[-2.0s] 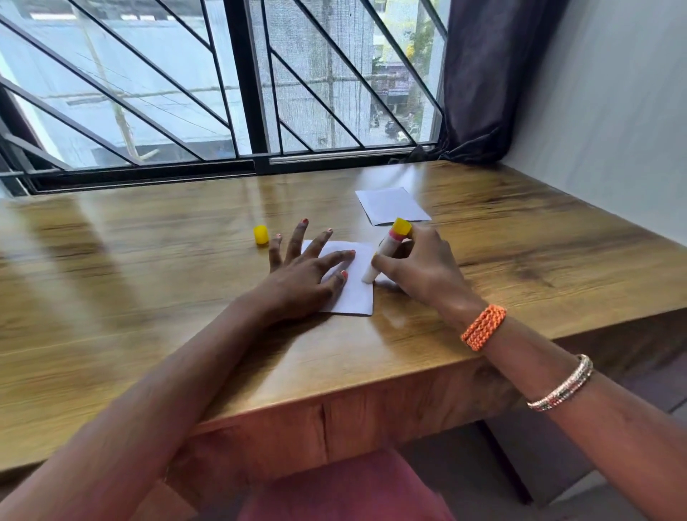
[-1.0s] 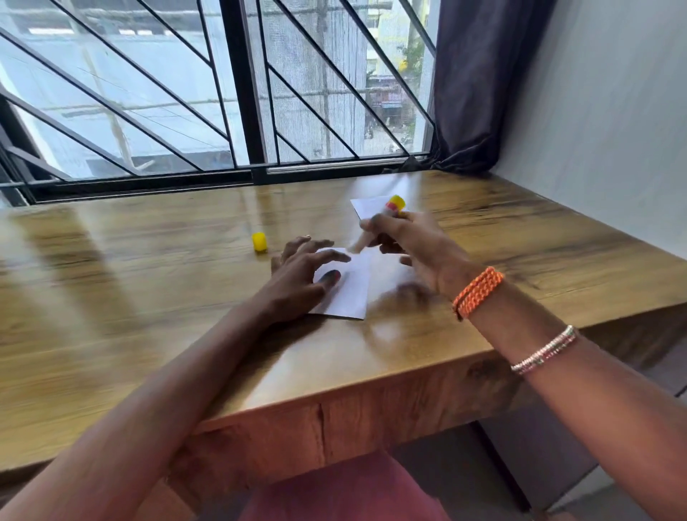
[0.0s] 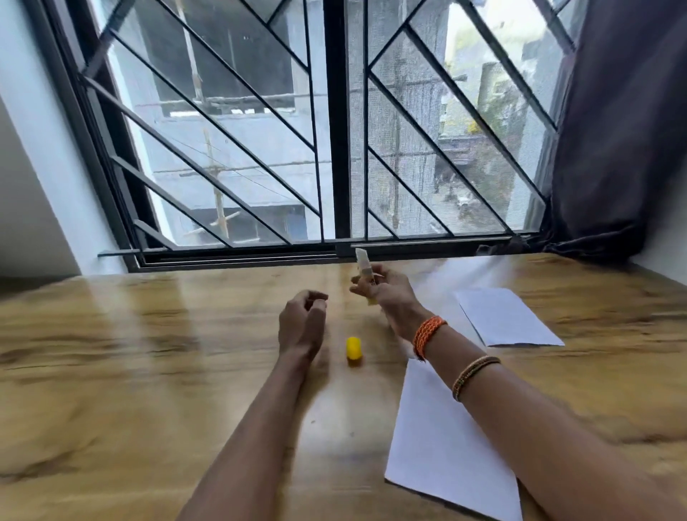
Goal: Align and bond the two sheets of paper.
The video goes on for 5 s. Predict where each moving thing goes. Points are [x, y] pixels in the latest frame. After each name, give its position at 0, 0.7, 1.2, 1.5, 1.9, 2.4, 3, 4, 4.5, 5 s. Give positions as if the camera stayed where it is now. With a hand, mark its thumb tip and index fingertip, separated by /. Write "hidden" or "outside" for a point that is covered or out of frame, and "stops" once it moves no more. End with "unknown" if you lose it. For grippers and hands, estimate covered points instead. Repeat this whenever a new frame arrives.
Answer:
glue stick with yellow base: [366, 274] [342, 293] stops
white paper sheet: [445, 440] [445, 440] [445, 440] [445, 440] [445, 440] [445, 440] [445, 440] [445, 440] [475, 410] [491, 418]
white paper sheet: [505, 317] [505, 317] [505, 317] [505, 317] [512, 317] [505, 320] [507, 268] [453, 393] [508, 315] [518, 319]
left hand: [325, 302]/[334, 298] [307, 311]/[325, 306] [344, 312]/[351, 321] [445, 319]/[456, 313] [476, 297]/[461, 274] [480, 292]/[471, 290] [445, 251]/[447, 248] [369, 409]/[382, 404] [490, 407]/[436, 391] [487, 417]/[452, 333]
right hand: [357, 284]/[358, 272] [329, 307]/[333, 292] [417, 277]/[415, 265] [524, 304]/[519, 299] [519, 320]/[524, 307] [520, 319]/[522, 308] [523, 280]/[530, 287] [460, 347]/[459, 341] [519, 314]/[531, 314] [534, 316]/[545, 315]

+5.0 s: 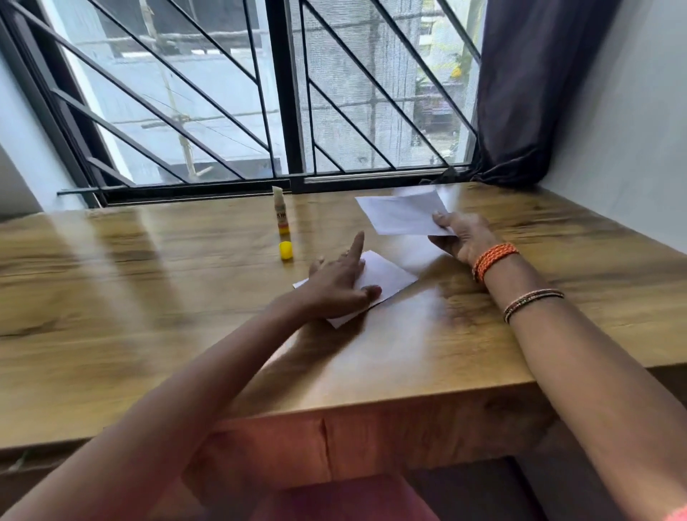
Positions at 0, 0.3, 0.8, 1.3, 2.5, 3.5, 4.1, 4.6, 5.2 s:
white paper sheet: [374, 281] [368, 287] [347, 324] stops
white paper sheet: [404, 214] [398, 226] [352, 265] [347, 284] [342, 285] [344, 279] [341, 280] [342, 279] [344, 269]
left hand: [377, 286]/[358, 230] [365, 277]/[352, 224] [286, 277]/[288, 275] [297, 284]/[289, 280] [295, 282]/[292, 275] [320, 300]/[306, 276] [322, 306]/[309, 265] [326, 311]/[311, 269] [324, 316]/[302, 262]
right hand: [429, 219]/[435, 216] [429, 224]/[435, 223] [391, 249]/[397, 247] [385, 259]/[384, 255] [380, 268]/[381, 262] [379, 260]/[377, 252] [378, 257]/[380, 247] [381, 259]/[377, 252] [387, 254]/[381, 249]

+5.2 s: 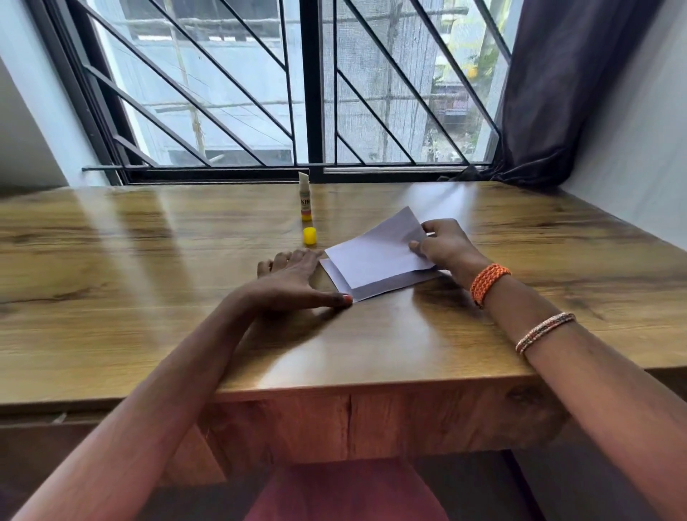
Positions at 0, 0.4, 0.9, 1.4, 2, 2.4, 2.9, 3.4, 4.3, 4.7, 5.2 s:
white paper sheet: [378, 252] [372, 258] [374, 259] [374, 259] [373, 262] [375, 263] [375, 261] [372, 276] [374, 278] [346, 281] [346, 281]
left hand: [350, 299]/[327, 247] [328, 281]/[316, 236] [327, 281]/[323, 253] [327, 279]/[323, 254] [327, 278]/[330, 248] [347, 278]/[332, 251] [352, 287]/[333, 258] stops
right hand: [411, 244]/[406, 239] [405, 247]/[399, 240] [406, 248]/[400, 240] [405, 248]/[400, 240] [405, 245]/[403, 237] [406, 246]/[402, 239] [403, 248]/[399, 242] [394, 265]/[402, 222] [422, 253]/[425, 218] [364, 294]/[382, 230] [419, 264]/[448, 214]

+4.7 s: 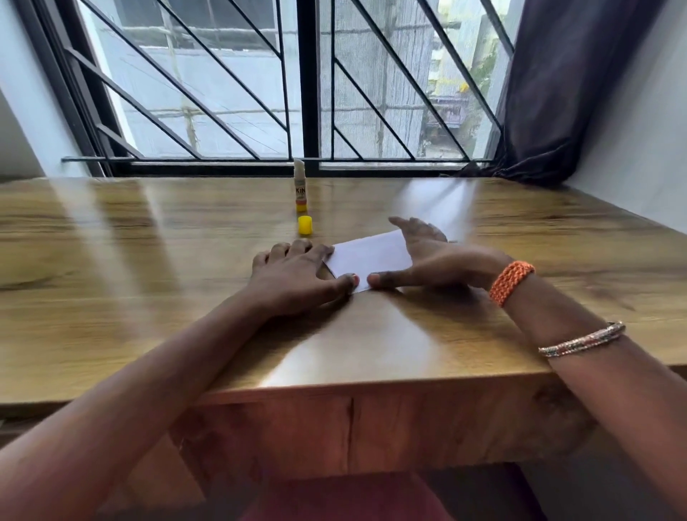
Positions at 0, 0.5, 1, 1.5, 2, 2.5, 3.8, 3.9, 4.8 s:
left hand: [357, 278]/[333, 244] [354, 276]/[333, 243] [355, 283]/[323, 239] [353, 280]/[322, 238] [353, 280]/[322, 239] [353, 278]/[322, 240] [340, 252]/[326, 236] [335, 243]/[320, 238] [321, 240]/[313, 245]
right hand: [367, 283]/[384, 217] [425, 255]/[455, 203] [351, 251]/[331, 245] [340, 250]/[329, 237] [385, 241]/[384, 226] [394, 244]/[398, 225] [423, 253]/[425, 230] [413, 234]/[413, 216] [401, 220]/[399, 223]

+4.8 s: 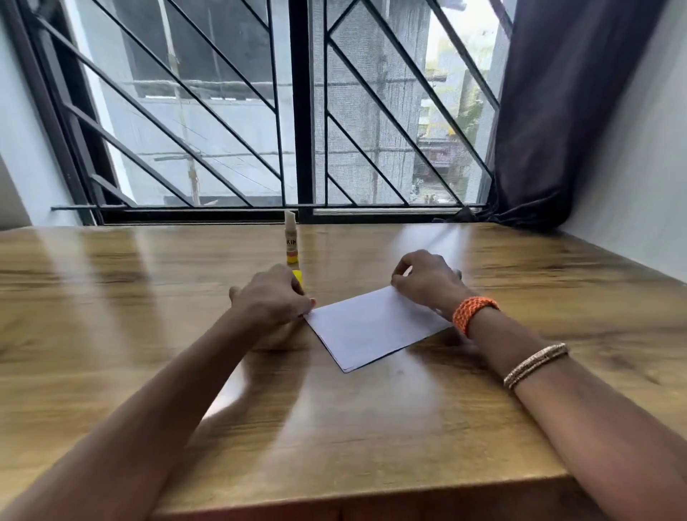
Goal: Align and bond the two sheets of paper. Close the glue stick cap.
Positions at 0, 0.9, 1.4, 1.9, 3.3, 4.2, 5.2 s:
glue stick with yellow base: [291, 240] [291, 240] [291, 240] [291, 240] [305, 228] [298, 197] [295, 197]
white paper sheet: [374, 325] [382, 334] [394, 332] [466, 345] [502, 321] stops
left hand: [311, 297]/[302, 303] [328, 291]/[327, 283] [333, 278]/[328, 271] [407, 303]/[413, 299] [315, 237]/[306, 235] [306, 192]/[316, 213] [301, 195]/[314, 202]
right hand: [396, 274]/[394, 276] [372, 264]/[372, 260] [370, 267]/[385, 280] [442, 286]/[450, 280] [326, 244]/[328, 229] [304, 213]/[311, 203] [294, 199]/[314, 200]

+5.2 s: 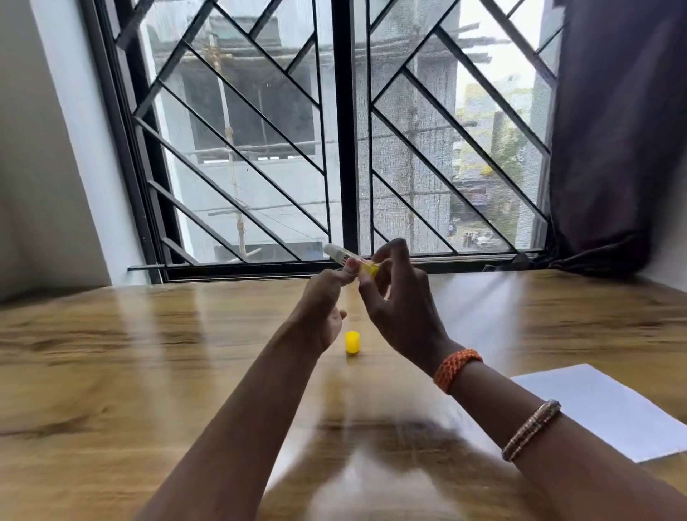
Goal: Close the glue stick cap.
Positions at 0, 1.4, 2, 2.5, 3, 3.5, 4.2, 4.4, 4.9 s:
glue stick with yellow base: [352, 260] [353, 264] [362, 258] [358, 260] [361, 275] [373, 268] [369, 269] [371, 270] [377, 260]
left hand: [358, 258]/[370, 263] [368, 260]/[379, 266] [365, 253]/[390, 261] [367, 250]/[391, 260] [369, 247]/[384, 277] [374, 255]/[382, 274] [371, 249]/[376, 272] [379, 255]/[381, 274] [378, 249]/[386, 259]
right hand: [354, 265]/[374, 265] [369, 258]/[383, 268] [377, 255]/[386, 265] [376, 262]/[391, 269] [369, 288]/[374, 281] [372, 273]/[385, 273] [371, 277]/[378, 273] [378, 286]/[380, 279] [395, 251]/[401, 264]

